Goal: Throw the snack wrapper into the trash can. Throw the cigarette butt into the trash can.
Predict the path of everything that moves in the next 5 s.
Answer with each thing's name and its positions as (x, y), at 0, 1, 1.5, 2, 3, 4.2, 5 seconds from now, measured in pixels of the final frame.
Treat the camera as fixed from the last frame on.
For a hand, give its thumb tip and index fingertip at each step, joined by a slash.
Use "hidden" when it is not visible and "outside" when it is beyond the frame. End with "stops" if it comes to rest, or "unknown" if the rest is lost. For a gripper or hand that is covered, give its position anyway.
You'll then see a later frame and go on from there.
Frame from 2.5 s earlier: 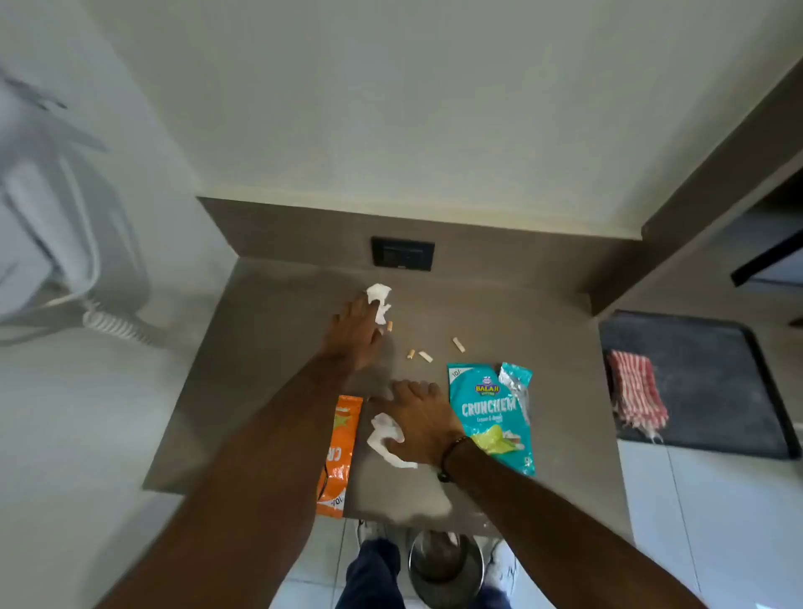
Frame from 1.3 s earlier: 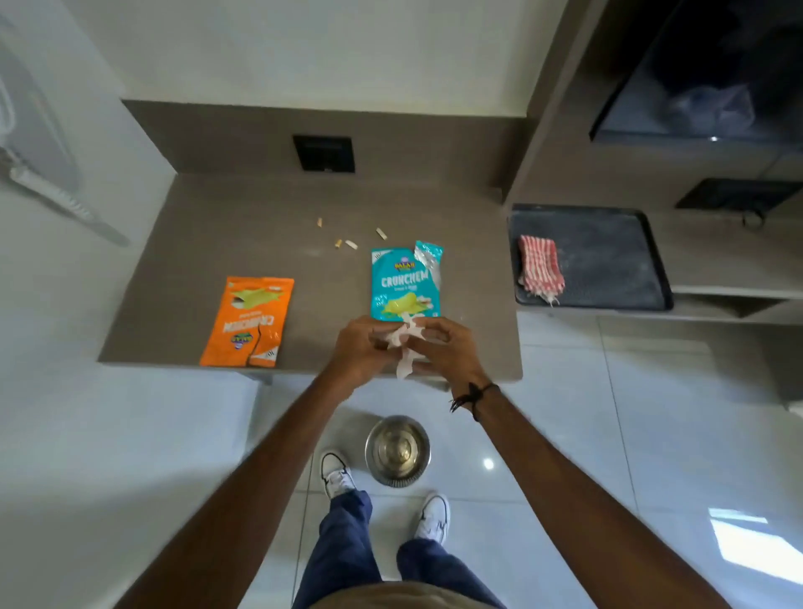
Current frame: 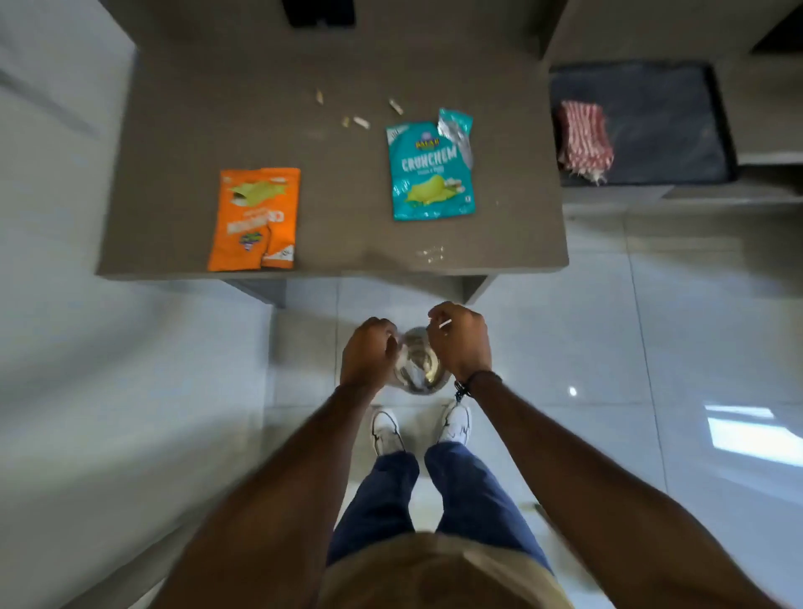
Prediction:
orange snack wrapper: (256, 219) (287, 225) (349, 244) (403, 372) (413, 372) stops
teal snack wrapper: (430, 167) (438, 178) (409, 229) (442, 352) (426, 363) stops
small tan cigarette butt: (345, 122) (345, 122) (345, 122) (345, 122) hidden (346, 123) (317, 139)
whitish cigarette butt: (361, 122) (361, 122) (361, 122) (361, 122) hidden (360, 123) (382, 118)
left hand: (389, 335)/(396, 334) (269, 208)/(265, 204) (333, 227)/(341, 220) (405, 345)/(410, 353) (409, 367)/(408, 365) (344, 117)/(344, 92) (308, 140)/(321, 142)
right hand: (436, 318)/(427, 315) (447, 183)/(461, 172) (437, 232)/(431, 224) (467, 363)/(467, 355) (445, 357)/(444, 351) (357, 116)/(355, 109) (390, 108)/(383, 112)

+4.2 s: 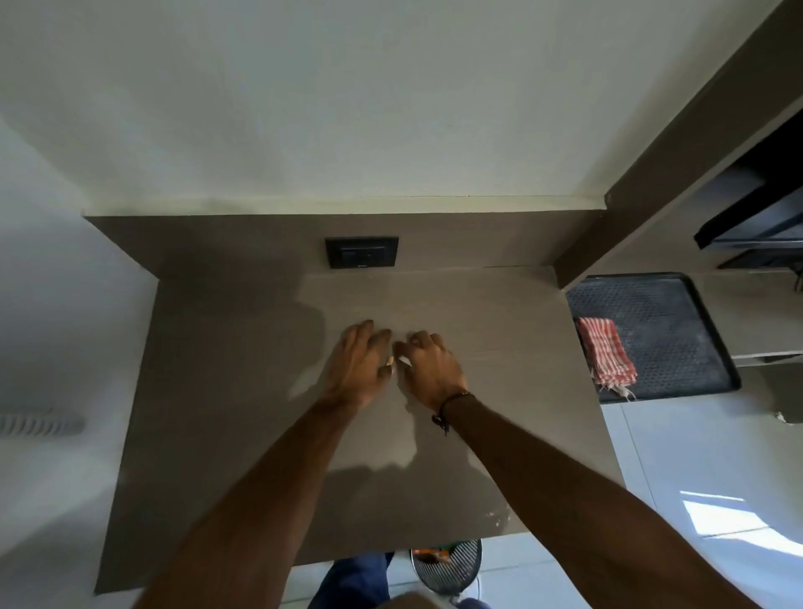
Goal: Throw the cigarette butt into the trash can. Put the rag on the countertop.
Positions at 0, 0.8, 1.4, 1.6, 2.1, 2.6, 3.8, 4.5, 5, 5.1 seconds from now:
small tan cigarette butt: (390, 362) (364, 387) (444, 483) (466, 555) hidden hidden hidden hidden hidden hidden
whitish cigarette butt: (404, 360) (425, 353) (471, 468) (493, 551) hidden hidden hidden hidden hidden hidden
red and white checked rag: (607, 354) (607, 354) (607, 354) (607, 354) (607, 354) (607, 354) (603, 343) (570, 362) (570, 376) (570, 376)
left hand: (390, 361)/(386, 330) (357, 395)/(368, 390) (454, 500)/(450, 485) (491, 584)/(486, 567) (467, 573)/(465, 557) outside (620, 357)/(604, 337) (561, 388)/(552, 358) (535, 575)/(538, 562) (495, 581)/(496, 566)
right hand: (405, 364)/(399, 349) (438, 353)/(427, 350) (482, 476)/(479, 465) (509, 576)/(503, 569) (484, 562)/(475, 555) (532, 608)/(518, 602) (625, 348)/(618, 354) (601, 380)/(600, 373) (565, 569)/(567, 571) (535, 574)/(534, 570)

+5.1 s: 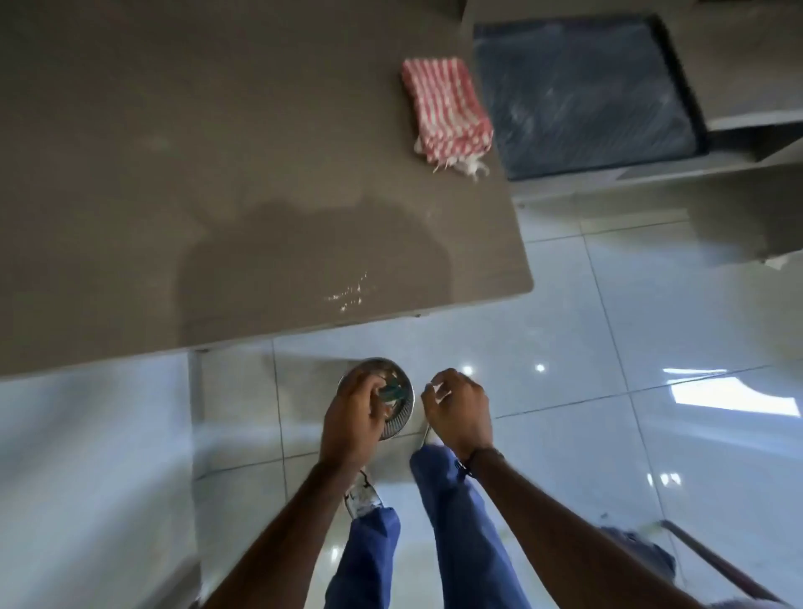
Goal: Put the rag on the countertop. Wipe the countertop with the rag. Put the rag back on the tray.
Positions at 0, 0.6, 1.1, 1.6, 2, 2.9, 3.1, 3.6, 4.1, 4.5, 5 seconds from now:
red and white checked rag: (448, 112) (448, 112) (448, 112) (448, 112) (427, 81) (310, 334) (333, 283) (295, 383) (409, 223) (429, 246) (429, 246)
round steel trash can: (383, 397) (377, 404) (398, 494) (364, 492) (327, 437) (326, 410) (326, 412) (327, 410) (358, 404) (388, 405) (387, 406)
left hand: (380, 399)/(383, 384) (349, 417)/(335, 406) (347, 516)/(338, 489) (331, 519)/(303, 503) (278, 446)/(261, 445) (278, 453)/(269, 437) (287, 451)/(268, 443) (278, 445)/(267, 436) (310, 426)/(300, 421) (369, 412)/(349, 406) (360, 414)/(359, 412)
right hand: (429, 388)/(431, 387) (411, 412)/(407, 411) (465, 479)/(459, 469) (478, 329)/(469, 318) (405, 113)/(464, 52) (340, 348)/(296, 329) (357, 276)/(329, 264) (307, 396)/(285, 368) (397, 266)/(406, 238) (446, 396)/(443, 379) (425, 398)/(417, 393)

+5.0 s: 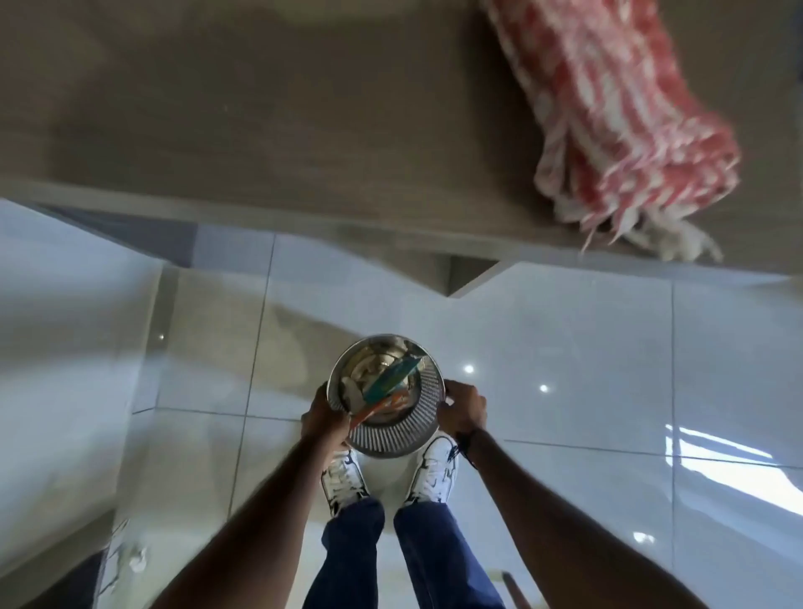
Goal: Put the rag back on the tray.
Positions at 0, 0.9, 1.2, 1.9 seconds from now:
red and white checked rag: (621, 113) (621, 113) (621, 113) (609, 53)
round steel trash can: (386, 396) (382, 402) (389, 425) (389, 425)
left hand: (348, 396)/(346, 393) (359, 427)/(349, 409) (379, 497)/(376, 456) (663, 29)/(602, 7)
right hand: (441, 400)/(430, 390) (431, 422)/(428, 413) (457, 469)/(451, 455) outside/(745, 74)

